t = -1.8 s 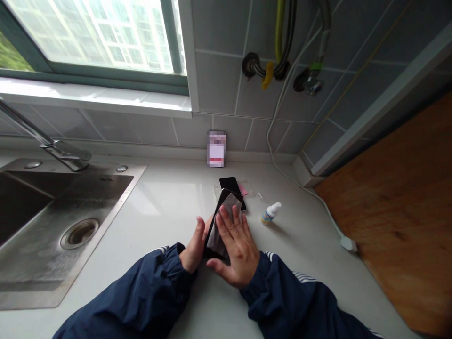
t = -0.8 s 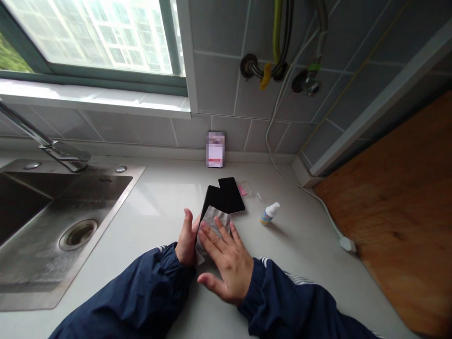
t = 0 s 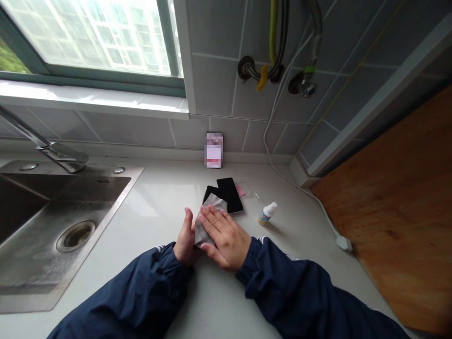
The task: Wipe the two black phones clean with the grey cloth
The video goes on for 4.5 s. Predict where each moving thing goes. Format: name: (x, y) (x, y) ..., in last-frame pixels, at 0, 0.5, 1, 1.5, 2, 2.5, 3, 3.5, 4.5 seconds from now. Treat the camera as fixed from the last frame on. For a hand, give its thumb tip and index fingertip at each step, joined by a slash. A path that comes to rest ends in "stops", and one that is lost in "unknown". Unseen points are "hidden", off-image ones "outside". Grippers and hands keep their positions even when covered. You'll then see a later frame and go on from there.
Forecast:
grey cloth: (210, 218) (206, 220) (209, 225) (211, 205) (213, 205) (210, 236) (216, 213) (215, 207) (218, 223)
right hand: (202, 247)/(199, 216) (199, 241)/(194, 215) (197, 257)/(190, 227) (188, 214)/(195, 193) (192, 221)/(200, 197) (187, 283)/(196, 237) (206, 234)/(211, 206) (195, 214)/(201, 194) (208, 251)/(210, 216)

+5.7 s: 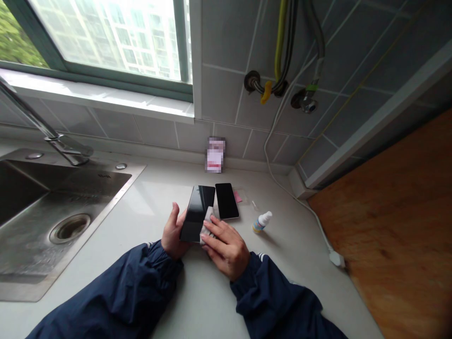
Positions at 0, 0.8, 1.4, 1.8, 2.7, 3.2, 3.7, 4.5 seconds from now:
grey cloth: (210, 226) (216, 238) (216, 242) (217, 242) (220, 245) (224, 248) (228, 250) (233, 243)
left hand: (180, 203)/(205, 201) (187, 199)/(200, 203) (200, 200)/(201, 202) (209, 210)/(189, 192) (219, 217)/(199, 194) (215, 210)/(197, 193) (219, 200)/(213, 191) (229, 202)/(218, 191)
right hand: (207, 247)/(200, 237) (222, 229)/(218, 225) (221, 229)/(216, 226) (221, 228)/(216, 226) (221, 229)/(216, 228) (227, 223)/(220, 224) (231, 217)/(242, 204) (236, 212)/(235, 221)

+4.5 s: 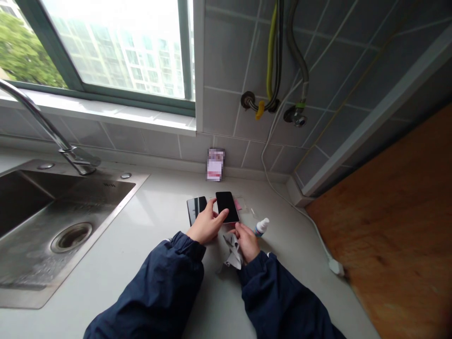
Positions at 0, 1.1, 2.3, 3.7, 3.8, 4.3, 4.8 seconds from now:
black phone with rounded corners: (227, 207) (218, 208) (203, 229) (213, 237) (213, 238) (213, 239) (216, 244)
grey cloth: (232, 250) (228, 258) (233, 235) (215, 236) (216, 237) (215, 241) (222, 233)
left hand: (228, 209)/(217, 199) (204, 195)/(218, 194) (193, 214)/(220, 222) (199, 220)/(222, 227) (199, 221)/(222, 228) (203, 221)/(223, 224) (212, 225)/(227, 226)
right hand: (234, 219)/(234, 228) (229, 224)/(230, 233) (241, 220)/(242, 213) (201, 268)/(199, 241) (202, 267)/(199, 241) (209, 257)/(204, 239) (212, 249)/(217, 221)

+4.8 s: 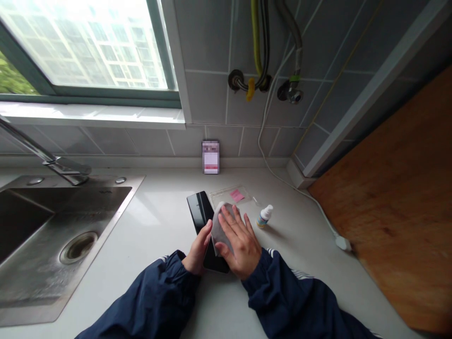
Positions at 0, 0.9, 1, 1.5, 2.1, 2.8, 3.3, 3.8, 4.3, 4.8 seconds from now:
right hand: (217, 243)/(219, 215) (217, 251)/(209, 229) (217, 252)/(209, 229) (214, 252)/(209, 227) (212, 254)/(209, 227) (213, 251)/(214, 221) (217, 246)/(219, 217) (217, 244)/(221, 214) (213, 251)/(215, 219) (217, 242)/(222, 213)

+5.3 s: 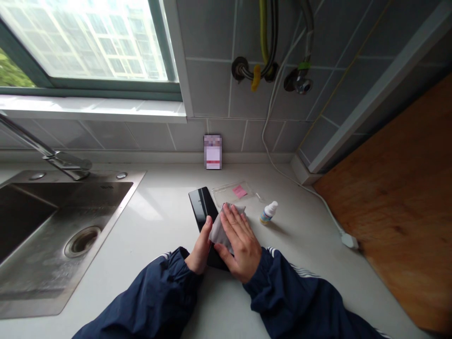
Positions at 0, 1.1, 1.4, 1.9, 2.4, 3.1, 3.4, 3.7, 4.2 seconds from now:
black phone with rounded corners: (223, 237) (214, 226) (216, 227) (223, 234) (221, 230) (225, 234) (225, 240) (227, 235) (225, 236)
grey cloth: (227, 226) (216, 236) (217, 236) (221, 234) (225, 242) (227, 244) (231, 235) (228, 241) (227, 240)
left hand: (212, 215)/(228, 213) (192, 206)/(223, 210) (194, 208)/(224, 211) (207, 212)/(234, 217) (202, 211)/(230, 217) (206, 212)/(231, 217) (207, 212)/(237, 218) (205, 213)/(231, 216) (205, 211)/(233, 216)
right hand: (218, 243)/(221, 213) (204, 288)/(197, 261) (209, 281)/(200, 264) (222, 250)/(213, 228) (214, 294)/(206, 253) (218, 292)/(205, 266) (229, 255)/(219, 233) (219, 290)/(208, 256) (222, 280)/(211, 250)

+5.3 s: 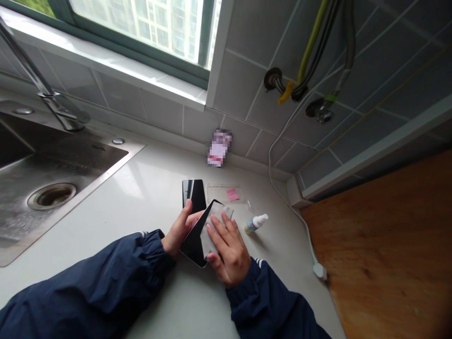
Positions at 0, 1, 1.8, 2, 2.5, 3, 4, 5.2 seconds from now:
grey cloth: (216, 230) (214, 233) (207, 247) (213, 233) (214, 231) (209, 240) (209, 234) (213, 232)
left hand: (195, 201)/(222, 210) (196, 200)/(221, 208) (198, 202)/(221, 208) (200, 202)/(222, 208) (199, 202)/(222, 208) (195, 201)/(220, 206) (198, 205)/(226, 221) (198, 204)/(225, 213)
right hand: (208, 261)/(206, 230) (210, 260)/(207, 229) (199, 279)/(195, 243) (209, 258)/(206, 230) (212, 254)/(209, 227) (206, 267)/(200, 237) (196, 269)/(201, 227) (209, 259)/(211, 223)

